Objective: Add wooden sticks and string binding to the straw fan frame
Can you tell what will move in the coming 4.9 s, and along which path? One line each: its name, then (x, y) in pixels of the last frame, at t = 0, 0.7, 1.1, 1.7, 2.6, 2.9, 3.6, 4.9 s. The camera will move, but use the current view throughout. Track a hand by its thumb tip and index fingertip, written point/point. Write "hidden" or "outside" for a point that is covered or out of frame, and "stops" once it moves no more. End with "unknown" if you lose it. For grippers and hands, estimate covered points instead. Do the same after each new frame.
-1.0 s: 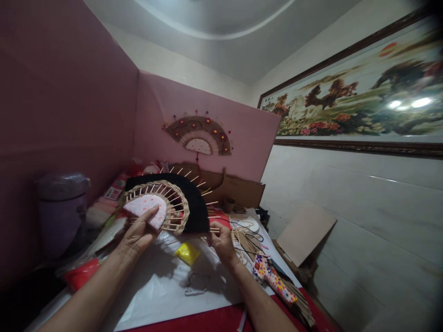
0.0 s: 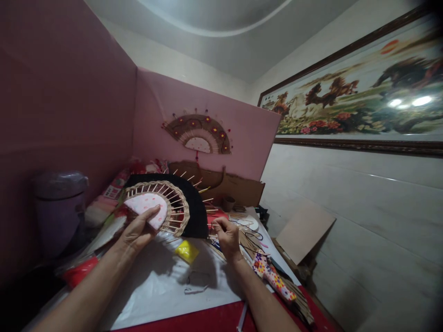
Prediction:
black string: (213, 228) (211, 237) (208, 240) (209, 235) (207, 236) (204, 240) (214, 226) (219, 226)
left hand: (159, 209)/(157, 200) (160, 210)/(158, 201) (158, 209)/(160, 202) (187, 223)/(189, 222) (196, 228)/(202, 230) (195, 229)/(200, 233) (195, 232)/(198, 229) (202, 242)/(202, 239)
right hand: (214, 222)/(213, 227) (202, 231)/(204, 228) (193, 238)/(192, 239) (200, 228)/(200, 243) (203, 230)/(201, 243) (197, 234)/(196, 249) (207, 225)/(208, 233) (224, 217)/(223, 222)

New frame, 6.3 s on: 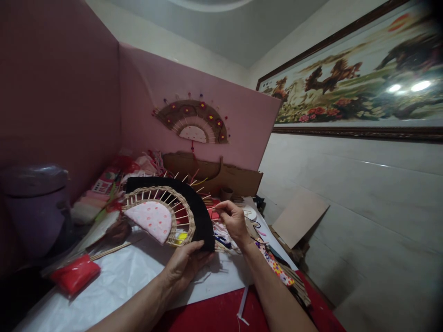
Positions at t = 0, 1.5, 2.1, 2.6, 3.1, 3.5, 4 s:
woven fan with black band and wooden ribs: (163, 200) (176, 202) (183, 195) (184, 191) (241, 166) (273, 167) (315, 162)
black string: (214, 211) (223, 212) hidden hidden (248, 223) (249, 226) (245, 224)
left hand: (206, 242)/(207, 238) (218, 244)/(218, 239) (235, 199)/(239, 198) (225, 203)/(253, 205) (251, 259)/(251, 266) (235, 214)/(236, 215) (233, 201)/(233, 202)
right hand: (216, 209)/(215, 210) (216, 213)/(218, 211) (209, 202)/(209, 193) (220, 208)/(210, 200) (257, 182)/(257, 180) (293, 182)/(293, 180) (334, 174)/(335, 174)

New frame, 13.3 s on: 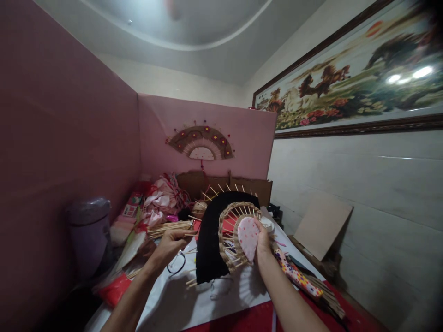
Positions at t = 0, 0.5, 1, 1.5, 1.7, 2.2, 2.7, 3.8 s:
woven fan with black band and wooden ribs: (230, 227) (235, 222) (237, 219) (241, 217) (242, 217) hidden hidden (232, 207)
black string: (180, 262) (182, 258) (190, 229) (189, 228) (177, 258) (180, 258) (192, 226) (182, 230)
left hand: (191, 241)/(198, 236) (190, 236)/(195, 234) (196, 237)/(200, 238) (194, 229)/(194, 240) (186, 222)/(196, 243) (192, 223)/(184, 246) (193, 235)/(196, 234) (181, 229)/(182, 229)
right hand: (253, 220)/(251, 220) (259, 218)/(255, 221) (262, 217)/(258, 220) (265, 219)/(260, 220) (266, 219)/(260, 220) unknown

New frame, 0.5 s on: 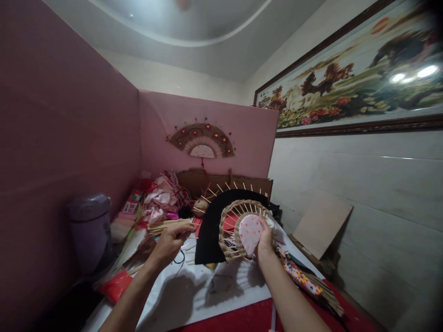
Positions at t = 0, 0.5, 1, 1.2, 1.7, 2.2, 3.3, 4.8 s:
woven fan with black band and wooden ribs: (235, 220) (237, 217) (242, 216) (242, 215) hidden hidden (232, 206) hidden
black string: (182, 255) (190, 227) (189, 226) (177, 255) (180, 256) (193, 223) (182, 227) (183, 225)
left hand: (190, 233)/(195, 232) (196, 235)/(200, 236) (194, 227)/(195, 237) (187, 220)/(196, 241) (193, 221)/(185, 244) (193, 233)/(196, 232) (182, 227)/(182, 226) (186, 222)/(185, 228)

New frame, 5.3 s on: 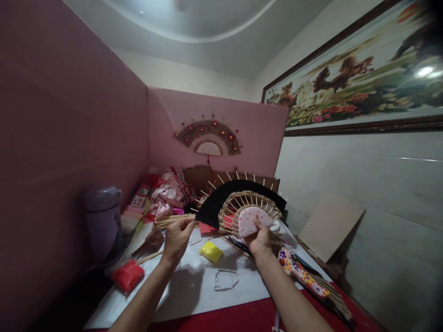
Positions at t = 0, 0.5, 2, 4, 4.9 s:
woven fan with black band and wooden ribs: hidden (243, 202) (241, 204) hidden (233, 205)
black string: (193, 220) (192, 219) (187, 239) (184, 244) (185, 242)
left hand: (196, 221)/(197, 222) (192, 222)/(193, 225) (194, 222)/(189, 219) (193, 219)/(192, 222) (185, 216)/(178, 229)

